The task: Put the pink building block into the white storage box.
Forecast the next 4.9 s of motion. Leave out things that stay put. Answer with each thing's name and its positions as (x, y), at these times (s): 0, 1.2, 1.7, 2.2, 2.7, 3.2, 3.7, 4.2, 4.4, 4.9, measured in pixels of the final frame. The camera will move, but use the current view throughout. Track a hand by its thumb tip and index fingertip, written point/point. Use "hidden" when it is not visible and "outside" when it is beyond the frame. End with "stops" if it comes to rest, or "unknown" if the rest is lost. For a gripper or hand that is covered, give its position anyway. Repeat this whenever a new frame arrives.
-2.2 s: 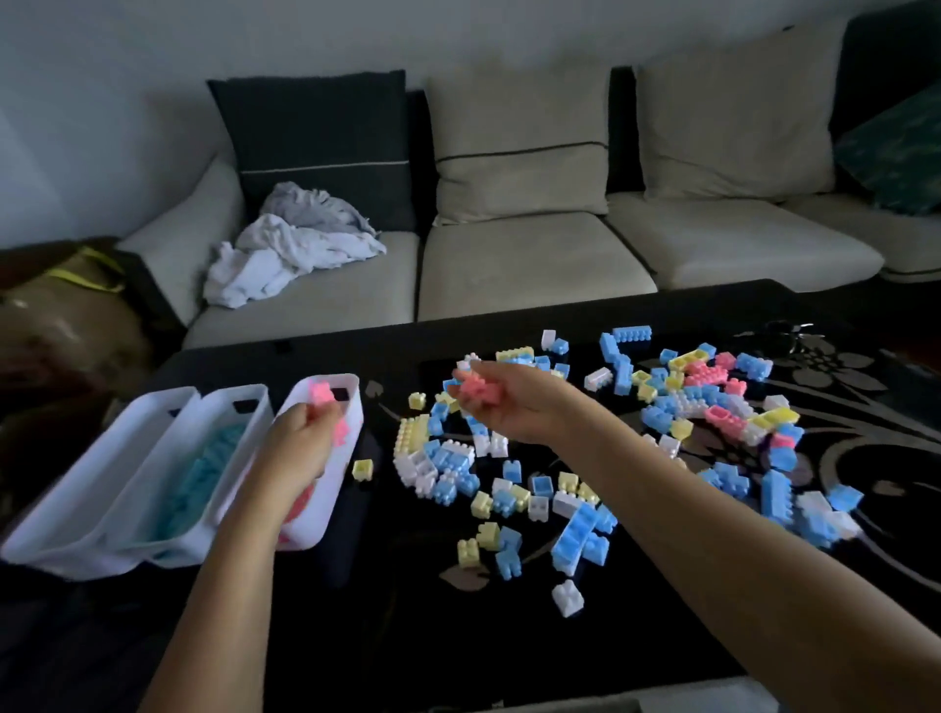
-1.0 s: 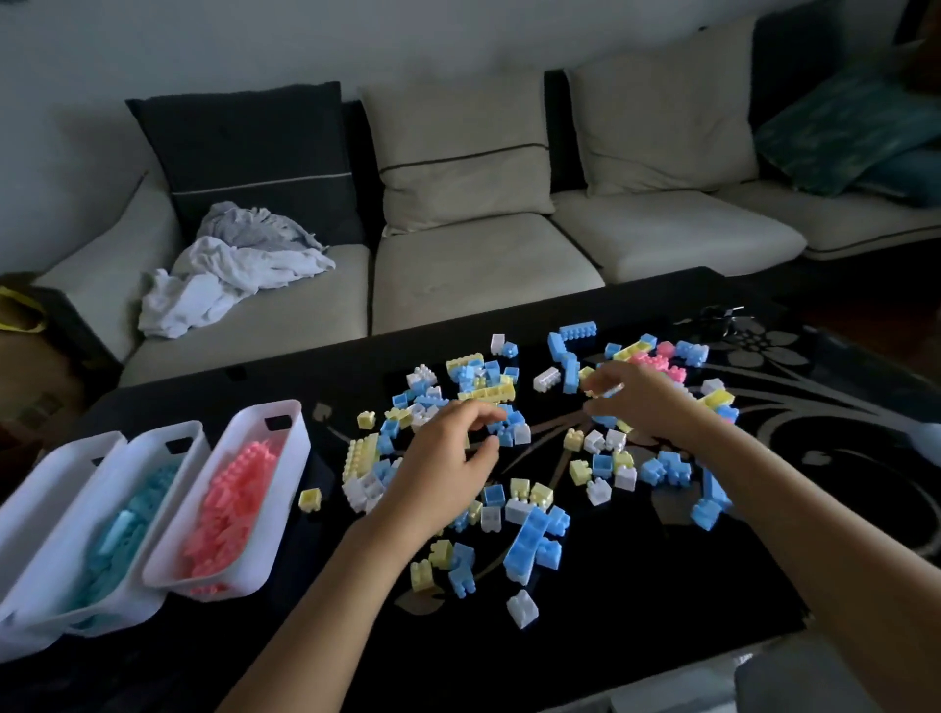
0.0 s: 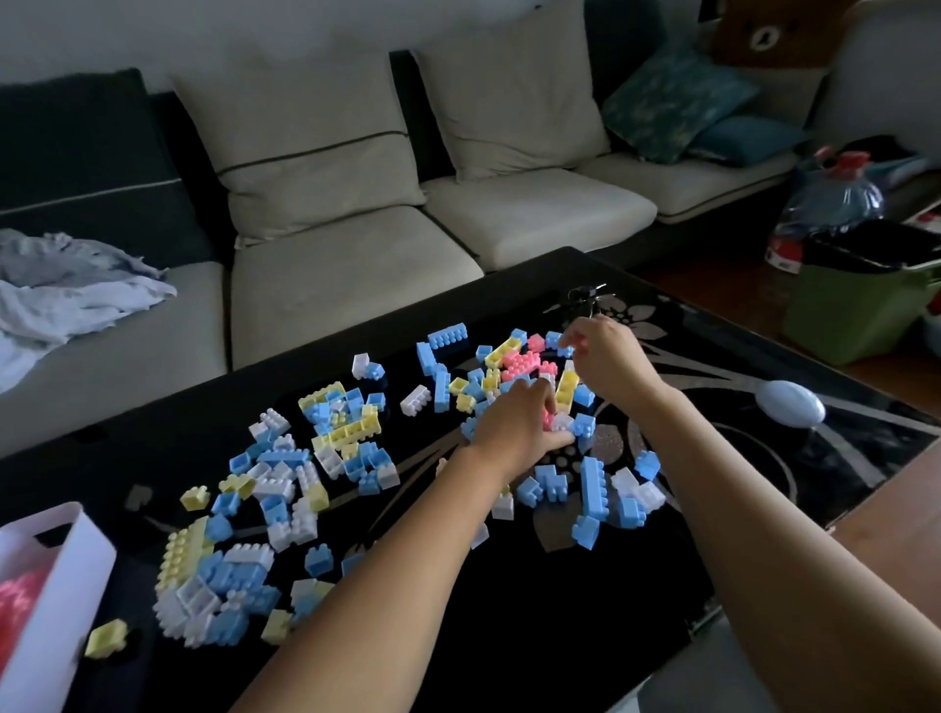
pink building block: (548, 419) (404, 410) outside hidden hidden hidden hidden hidden hidden hidden
pink building blocks: (537, 344) (519, 366) (156, 494) (178, 455) (27, 551) hidden hidden hidden hidden hidden
small pink building block: hidden (539, 416) (539, 416) (539, 416) (539, 416) (539, 416) (539, 416) (530, 407) (534, 400) (543, 383)
long pink building block: (520, 365) (520, 365) (520, 365) (520, 365) (520, 365) (520, 365) (520, 365) (527, 366) (531, 376) (550, 392)
left hand: (573, 431)/(551, 409) (395, 379)/(419, 379) outside/(26, 540) (140, 561)/(164, 606) outside (65, 518)/(88, 501) (507, 405)/(508, 392) (532, 402)/(531, 384) (483, 348)/(499, 359) (528, 368)/(519, 354)
right hand: (588, 349)/(566, 338) (511, 351)/(498, 350) (117, 492)/(94, 503) (124, 456)/(123, 455) outside (196, 449)/(178, 458) (548, 356)/(518, 317) (523, 386)/(516, 350) (529, 387)/(521, 367) (549, 394)/(535, 379)

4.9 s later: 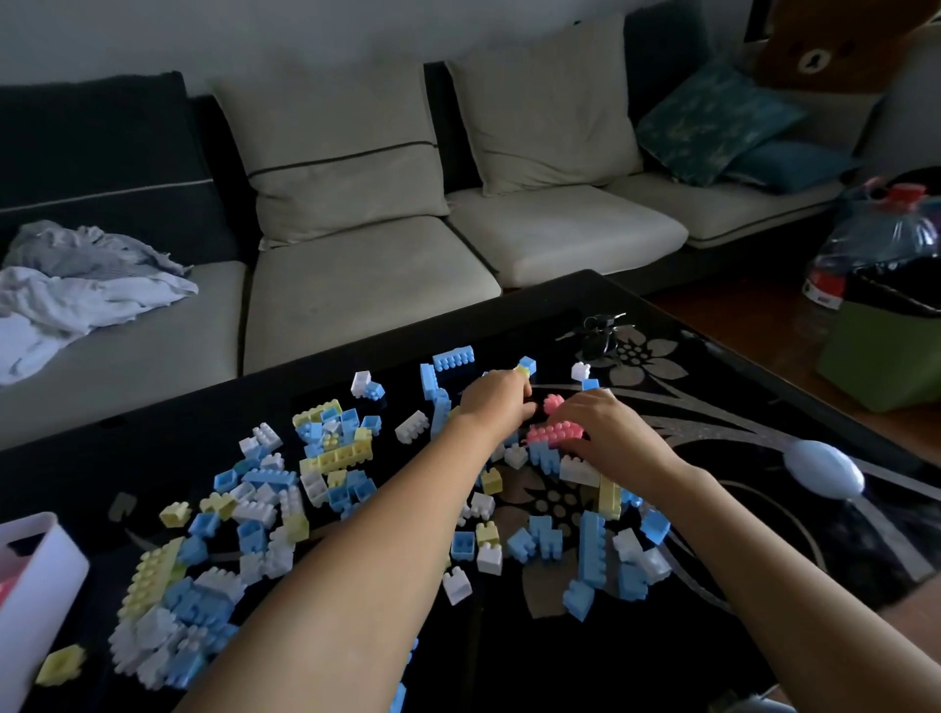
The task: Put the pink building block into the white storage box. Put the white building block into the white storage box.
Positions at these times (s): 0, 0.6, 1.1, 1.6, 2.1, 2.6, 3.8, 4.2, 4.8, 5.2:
small pink building block: (548, 421) (560, 401) (450, 393) (87, 517) outside hidden hidden hidden hidden hidden
long pink building block: (554, 432) (574, 439) (557, 365) (262, 468) outside hidden hidden hidden hidden hidden
white storage box: outside outside outside outside outside outside outside outside (57, 636) outside
white box of pink blocks: (26, 595) (26, 595) (26, 595) (26, 595) (26, 595) (26, 595) (26, 595) (26, 595) (26, 595) outside
pile of mixed building blocks: (257, 522) (257, 522) (257, 522) (257, 522) (257, 522) (257, 522) (307, 507) (326, 525) (392, 495) (359, 496)
left hand: (534, 402)/(525, 386) (561, 400)/(556, 397) (458, 390)/(452, 392) (69, 515)/(86, 519) outside outside outside outside outside outside
right hand: (553, 434)/(540, 415) (579, 455)/(566, 434) (568, 373)/(543, 373) (279, 449)/(268, 496) outside outside (91, 569)/(132, 515) (177, 563)/(194, 532) (253, 517)/(290, 487) (173, 527)/(191, 468)

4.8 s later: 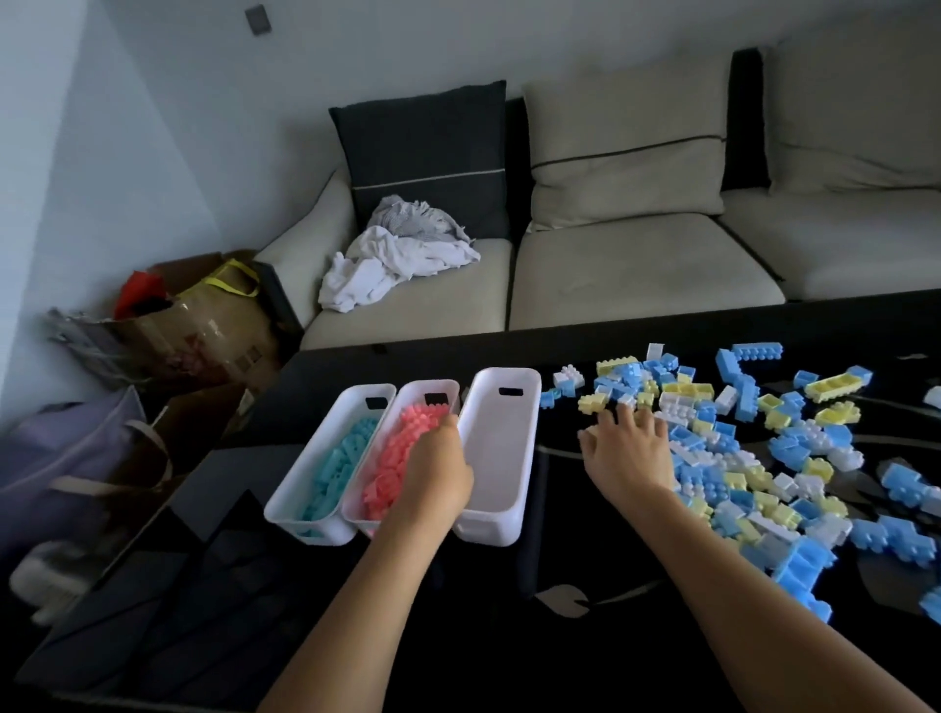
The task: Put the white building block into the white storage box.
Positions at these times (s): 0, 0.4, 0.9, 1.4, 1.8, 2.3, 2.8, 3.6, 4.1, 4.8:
white storage box: (496, 450) (447, 452) (442, 437) (444, 452) (464, 456) (484, 451) (479, 443) (500, 422) (511, 409) (520, 404)
white storage box: hidden hidden hidden hidden hidden hidden hidden (460, 441) (479, 435) (492, 430)
white box of pink blocks: (400, 456) (354, 455) stops
white box of teal blocks: (332, 462) (290, 459) (283, 460) stops
pile of mixed building blocks: (706, 448) (692, 436) (695, 429) (721, 454) stops
left hand: (451, 436)/(450, 403) (403, 439)/(403, 411) (482, 449)/(458, 439) (443, 455)/(445, 476) (433, 441)/(439, 447) (436, 464)/(454, 433) (441, 420)/(479, 428) (472, 437)/(496, 425) (510, 443)/(512, 431) (517, 439)/(490, 408)
right hand: (583, 428)/(603, 417) (529, 416)/(538, 380) (574, 406)/(569, 386) (491, 413)/(518, 436) (497, 446)/(504, 422) (530, 420)/(523, 414) (517, 425)/(521, 419) (521, 432)/(526, 433) (520, 402)/(512, 411) (542, 406)/(539, 419)

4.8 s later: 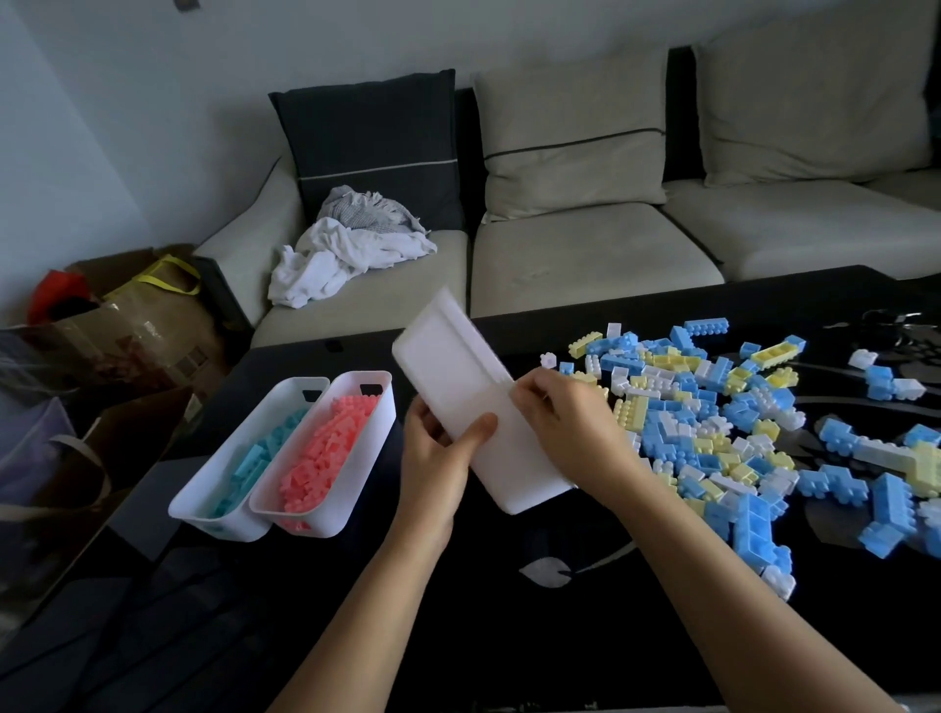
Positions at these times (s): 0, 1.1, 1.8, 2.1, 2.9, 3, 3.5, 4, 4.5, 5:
white storage box: (497, 382) (595, 400) (501, 457) (502, 453) (562, 360) (575, 358) (614, 395) (571, 439) (538, 442) (538, 442)
white storage box: (470, 409) (497, 470) (398, 448) (386, 445) stops
white storage box: hidden (587, 409) (505, 468) (504, 462) (517, 461) (518, 455) (475, 456) (472, 459) (452, 454) (452, 454)
small teal building block: (545, 381) (545, 381) (545, 381) (545, 381) (545, 381) (545, 381) (545, 381) (545, 381) (545, 381) (487, 350)
left hand: (495, 417)/(465, 390) (546, 499)/(523, 451) (393, 533)/(409, 489) (507, 507)/(503, 492) (530, 493)/(494, 432) (538, 525)/(505, 503) (465, 515)/(441, 527) (461, 521)/(456, 523) (540, 461)/(534, 437) (539, 463)/(537, 455)
right hand: (518, 383)/(516, 397) (603, 346)/(609, 364) (457, 458)/(462, 451) (531, 519)/(526, 513) (570, 393)/(602, 390) (597, 370)/(619, 377) (657, 419)/(637, 399) (579, 505)/(615, 497) (577, 320)/(563, 322) (542, 377)/(534, 378)

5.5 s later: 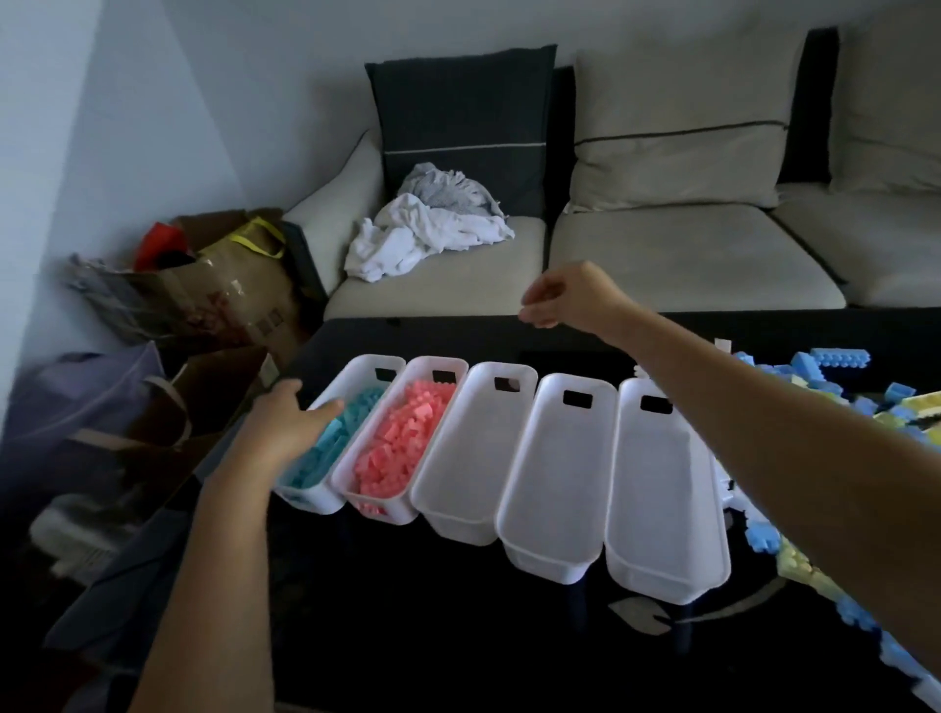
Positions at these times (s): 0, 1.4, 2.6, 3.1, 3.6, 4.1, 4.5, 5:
white box of pink blocks: (400, 437) (378, 450) (337, 455) stops
white box of teal blocks: (335, 434) (287, 454) (307, 461) stops
white building blocks: (724, 488) (724, 488) hidden (751, 494) (748, 488) (787, 446) (660, 417) (520, 451)
white building block: hidden hidden hidden (917, 571) (912, 556) (888, 561) (903, 480) (492, 413)
left hand: (341, 401)/(302, 384) (358, 467)/(351, 434) (762, 506)/(766, 460) (775, 499)/(744, 451) (772, 497)/(749, 472) (800, 429)/(792, 424) (681, 398)/(709, 403) (413, 426)/(416, 420)
right hand: (522, 319)/(526, 308) (563, 478)/(502, 432) (922, 562)/(853, 531) (889, 600)/(859, 532) (881, 551)/(870, 545) (904, 585)/(865, 559) (889, 449)/(869, 443) (496, 380)/(471, 395)

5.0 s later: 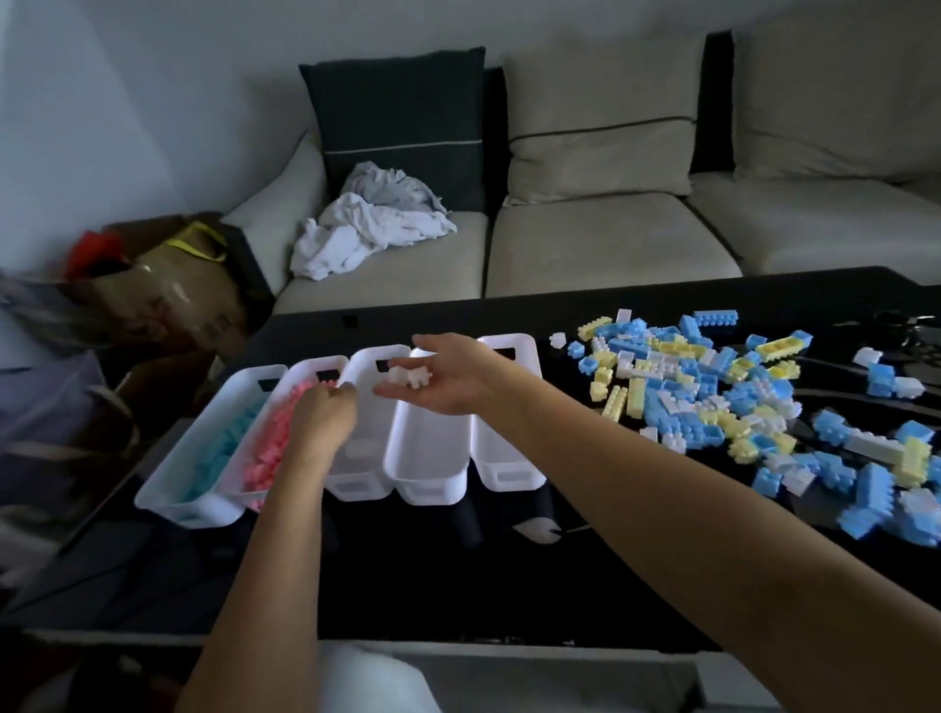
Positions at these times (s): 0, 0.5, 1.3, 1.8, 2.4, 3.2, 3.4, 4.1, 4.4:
white building blocks: (438, 408) (358, 442) stops
small white building blocks: hidden hidden hidden (667, 483) (656, 439) (643, 417) (634, 404) (615, 405) (595, 389)
small white building block: hidden hidden (754, 547) (731, 497) (734, 438) (687, 443) (677, 444) (675, 404) (674, 386)
left hand: (344, 396)/(348, 392) (358, 350)/(372, 356) (723, 534)/(734, 490) (703, 493)/(690, 448) (651, 428)/(664, 421) (650, 414)/(640, 413) (641, 406)/(634, 391) (624, 406)/(614, 387) (604, 389)/(594, 383)
right hand: (408, 346)/(391, 363) (408, 332)/(391, 348) (739, 571)/(761, 520) (707, 516)/(730, 470) (709, 407)/(698, 417) (694, 450)/(655, 431) (681, 458)/(650, 449) (685, 442)/(650, 436) (674, 395)/(662, 388)

